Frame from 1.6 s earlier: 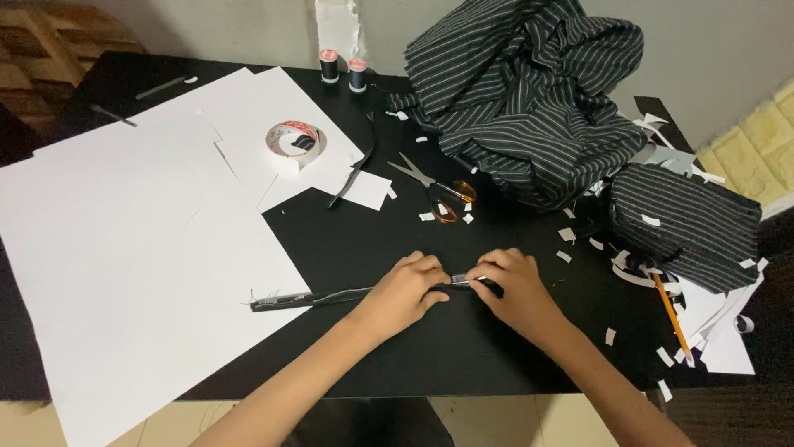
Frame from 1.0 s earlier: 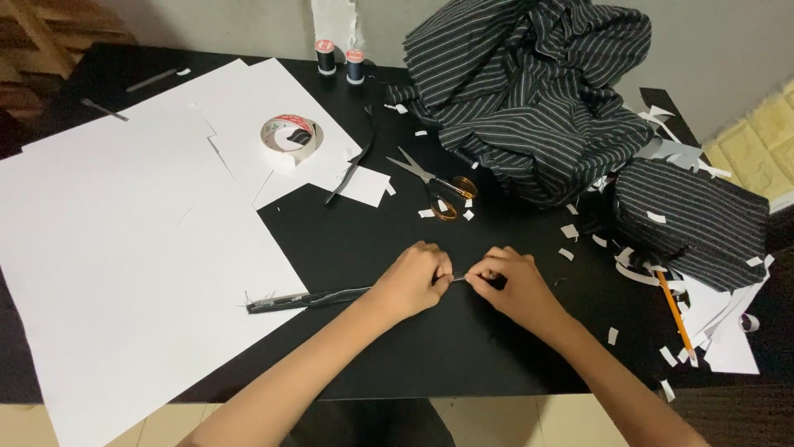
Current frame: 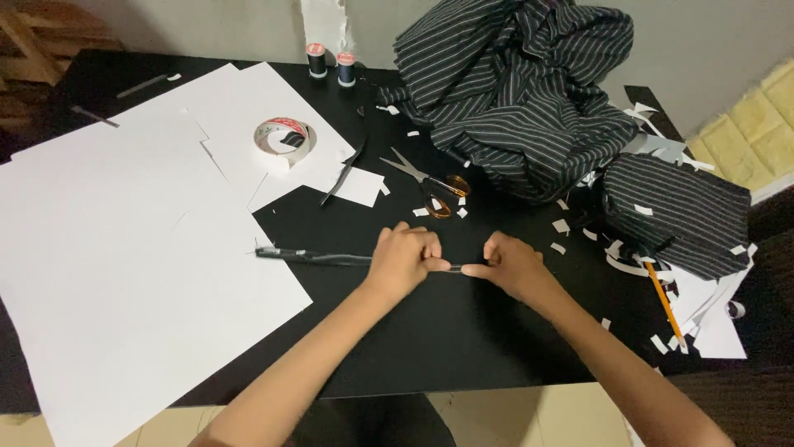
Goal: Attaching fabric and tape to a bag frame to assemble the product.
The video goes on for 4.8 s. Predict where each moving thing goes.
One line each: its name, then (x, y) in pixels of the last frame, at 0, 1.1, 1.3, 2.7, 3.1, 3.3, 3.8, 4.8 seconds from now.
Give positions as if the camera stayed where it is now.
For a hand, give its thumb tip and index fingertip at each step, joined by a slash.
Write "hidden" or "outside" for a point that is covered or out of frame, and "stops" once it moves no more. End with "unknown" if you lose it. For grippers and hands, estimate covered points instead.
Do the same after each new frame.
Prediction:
long black pinstriped fabric strap: (366, 261) (345, 272) (317, 269) (322, 225) stops
roll of white double-sided tape: (283, 140) (283, 140) (283, 140) (330, 126) (353, 137) (357, 137) (354, 138) (303, 140)
orange-handled scissors: (426, 180) (426, 180) (426, 180) (450, 156) (412, 186) (410, 192) (410, 206) (400, 200)
left hand: (446, 266)/(431, 264) (446, 251)/(449, 258) (421, 232)/(416, 232) (334, 134)/(339, 133) (357, 146)/(367, 143) (362, 148)/(371, 146) (361, 151)/(369, 149) (351, 156)/(355, 156)
right hand: (467, 271)/(487, 262) (485, 222)/(479, 224) (467, 189)/(466, 188) (453, 191)/(459, 179) (399, 222)/(439, 216) (396, 227)/(435, 218) (396, 228)/(430, 238) (398, 221)/(430, 213)

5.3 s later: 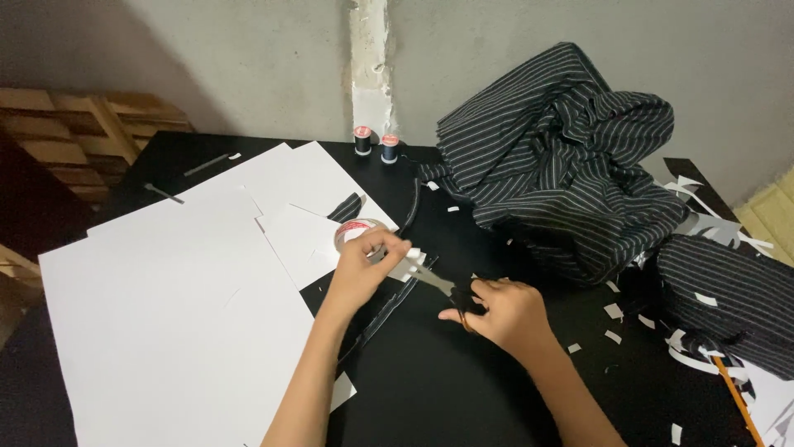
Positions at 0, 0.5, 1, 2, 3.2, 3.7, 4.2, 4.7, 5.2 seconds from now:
long black pinstriped fabric strap: (357, 344) (357, 344) (353, 350) (371, 345) (360, 349) (363, 339) (364, 340) (364, 323) (367, 323)
orange-handled scissors: (450, 289) (484, 269) (478, 264) stops
small cut piece of white tape: (414, 255) (422, 238) (478, 279) (474, 271) (470, 291) (469, 286) (468, 275) (465, 280) (468, 284)
left hand: (411, 250)/(409, 252) (396, 228)/(413, 242) (440, 273)/(436, 245) (460, 293)/(457, 281) (462, 301)/(471, 288) (458, 291)/(470, 284) (460, 281)/(465, 279) (459, 285)/(465, 283) (461, 287)/(468, 287)
right hand: (444, 312)/(483, 309) (502, 285)/(511, 268) (483, 273)/(479, 270) (475, 279)/(491, 246) (472, 287)/(480, 286) (470, 283)/(505, 243) (495, 263)/(490, 261) (468, 280)/(467, 282) (474, 285)/(475, 287)

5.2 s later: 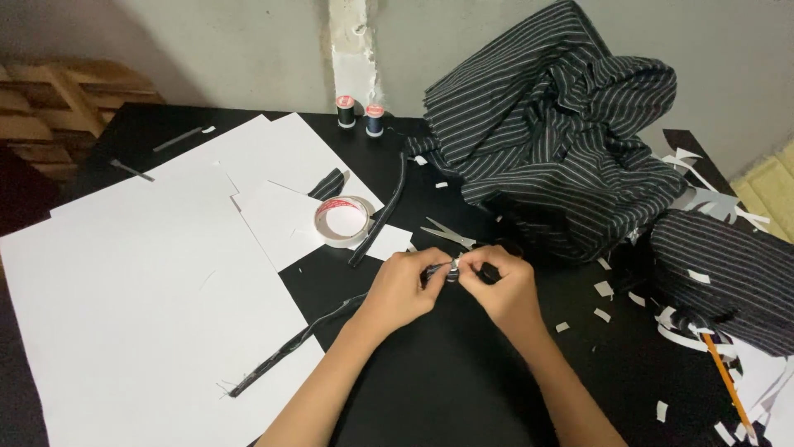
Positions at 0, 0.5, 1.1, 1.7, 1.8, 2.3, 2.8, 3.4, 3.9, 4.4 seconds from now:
long black pinstriped fabric strap: (337, 313) (323, 333) (320, 336) (333, 326) (335, 324) (333, 327) (455, 255) outside outside (345, 408)
left hand: (445, 270)/(453, 269) (438, 255)/(449, 253) (446, 268)/(457, 274) (451, 270)/(461, 279) (449, 270)/(458, 277) (450, 267)/(457, 276) (336, 290)/(344, 292) (328, 368)/(362, 362) (373, 389)/(406, 375) (192, 312)/(228, 308)
right hand: (460, 266)/(461, 268) (505, 238)/(498, 237) (460, 266)/(455, 267) (458, 259)/(465, 255) (459, 257)/(466, 251) (451, 260)/(458, 259) (580, 220)/(575, 219) (493, 343)/(465, 335) (382, 411)/(367, 422) outside

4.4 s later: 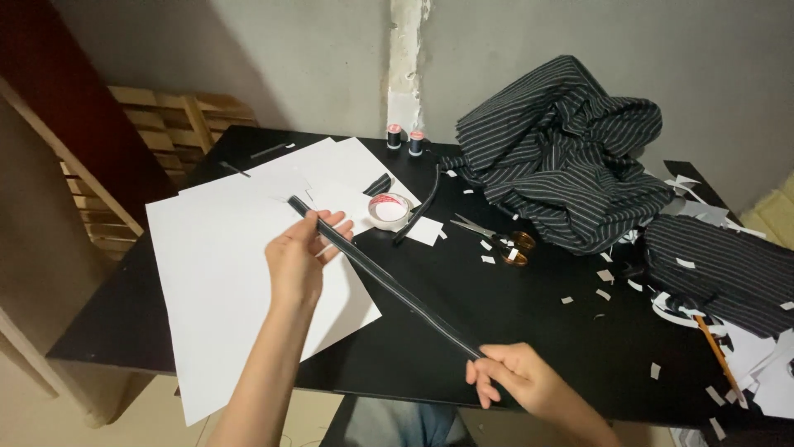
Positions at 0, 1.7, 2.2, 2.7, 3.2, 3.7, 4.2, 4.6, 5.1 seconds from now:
long black pinstriped fabric strap: (397, 289) hidden hidden hidden (540, 361) (563, 305) (475, 319) (581, 278) (710, 224)
pinstriped fabric-covered bag frame: (717, 271) (717, 271) (739, 264) outside (448, 147) (412, 226) (411, 241) (410, 242) (441, 237)
left hand: (313, 213)/(330, 217) (632, 250)/(634, 261) (696, 232)/(685, 238) outside/(784, 126) (392, 156)/(382, 174) (376, 223)/(367, 199) (390, 252)/(367, 218) (395, 258)/(361, 217) (426, 256)/(381, 209)

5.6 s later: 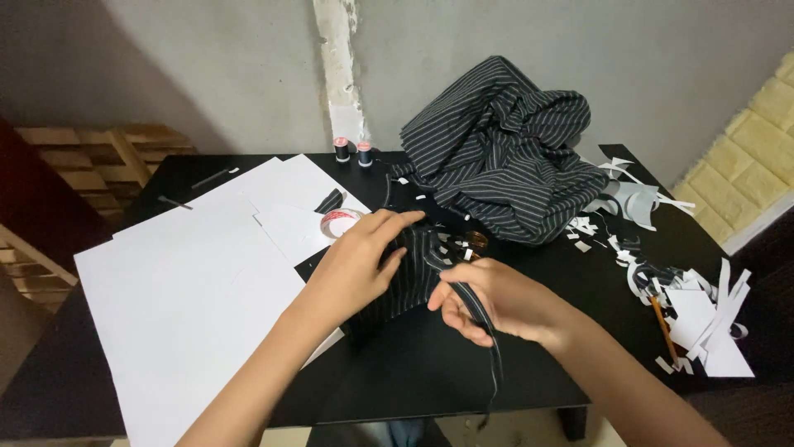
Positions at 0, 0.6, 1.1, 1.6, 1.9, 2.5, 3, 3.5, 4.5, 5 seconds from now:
long black pinstriped fabric strap: (481, 317) (470, 314) (433, 278) (445, 236) (424, 256) (407, 263) (399, 259) (454, 250) (382, 257) (387, 294)
pinstriped fabric-covered bag frame: (397, 276) (397, 287) (363, 268) (376, 269) (369, 266) (375, 261) (362, 261) (395, 265) (404, 231) (353, 280)
left hand: (400, 256)/(419, 218) (408, 259)/(409, 241) (346, 205)/(347, 202) (364, 206)/(359, 207) (358, 211)/(354, 210) (368, 227)/(372, 210) (359, 221)/(361, 207) (415, 209)/(416, 200) (385, 219)/(391, 204) (366, 238)/(372, 228)
right hand: (439, 269)/(432, 301) (427, 255)/(417, 282) (478, 333)/(466, 345) (480, 295)/(466, 290) (477, 312)/(448, 296) (434, 298)/(431, 290) (414, 288)/(415, 290) (413, 288)/(416, 287) (430, 279)/(434, 283) (456, 259)/(456, 246)

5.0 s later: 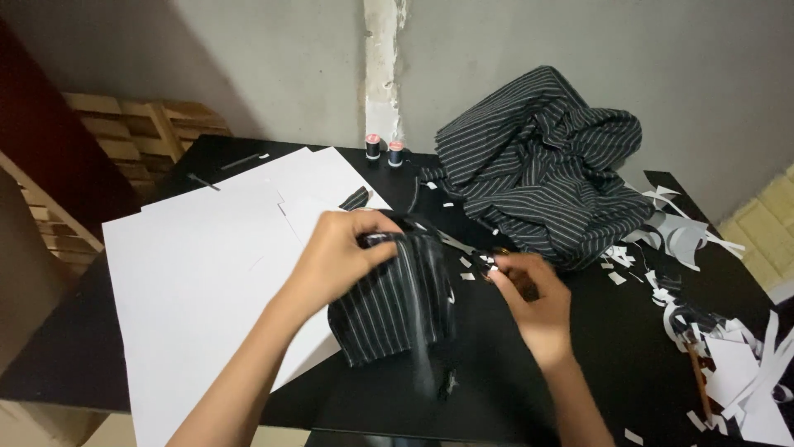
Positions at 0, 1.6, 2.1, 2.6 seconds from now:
right hand: (490, 279)/(492, 265) (547, 218)/(539, 207) (587, 440)/(584, 402) (682, 445)/(677, 443)

